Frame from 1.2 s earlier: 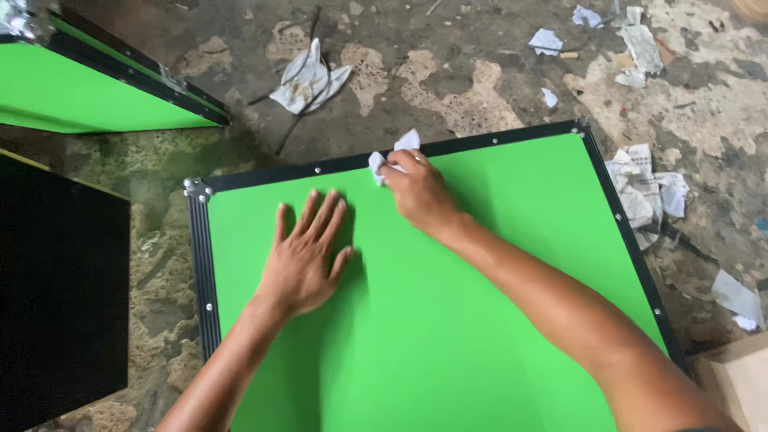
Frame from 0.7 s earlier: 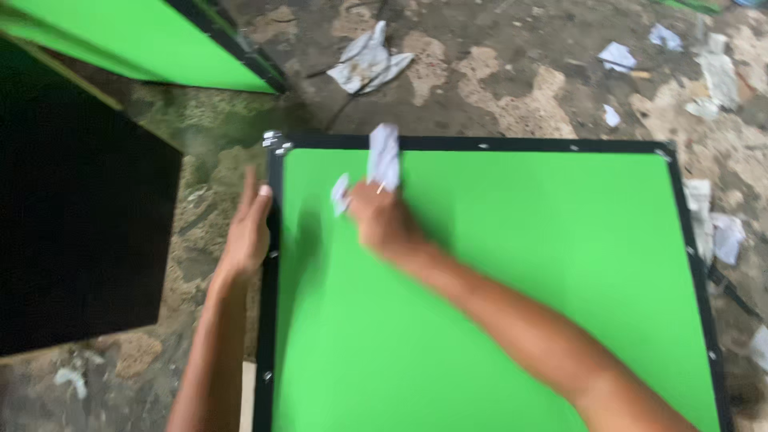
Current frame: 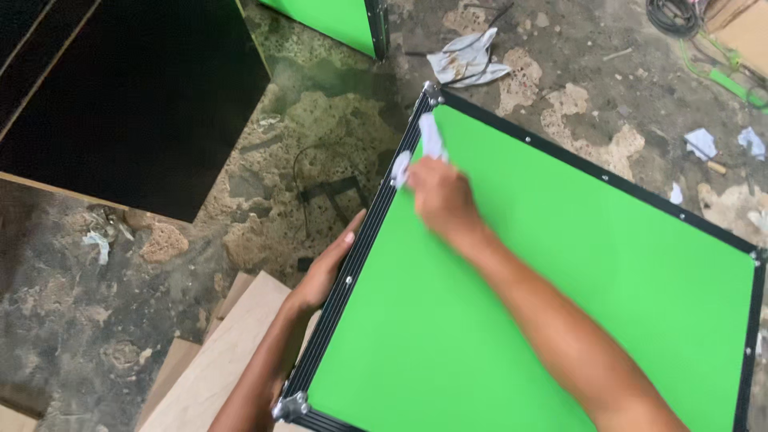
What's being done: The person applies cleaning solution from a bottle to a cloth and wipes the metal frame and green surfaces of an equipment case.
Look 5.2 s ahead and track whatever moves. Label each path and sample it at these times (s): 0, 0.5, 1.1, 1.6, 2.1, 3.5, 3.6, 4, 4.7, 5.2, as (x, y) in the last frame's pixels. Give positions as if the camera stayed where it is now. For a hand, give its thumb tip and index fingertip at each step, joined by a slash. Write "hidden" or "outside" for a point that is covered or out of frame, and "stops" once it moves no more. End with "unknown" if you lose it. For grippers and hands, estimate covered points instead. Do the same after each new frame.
white wiping cloth: (419, 152) (419, 158) (402, 180) (350, 230) (364, 251) (363, 277) (390, 210) (338, 360) (419, 405) outside
left hand: (352, 237)/(363, 212) (349, 242)/(361, 216) (348, 241)/(359, 214) (350, 252)/(364, 229) (346, 258)/(365, 230) (356, 243)/(367, 219) (359, 244)/(370, 221) (363, 250)/(374, 224) (344, 249)/(358, 228) (348, 247)/(362, 226)
right hand: (408, 185)/(409, 189) (403, 185)/(401, 187) (394, 206)/(395, 203) (348, 257)/(354, 263) (352, 280)/(355, 285) (370, 297)/(371, 302) (390, 247)/(395, 253) (343, 378)/(337, 381) outside outside

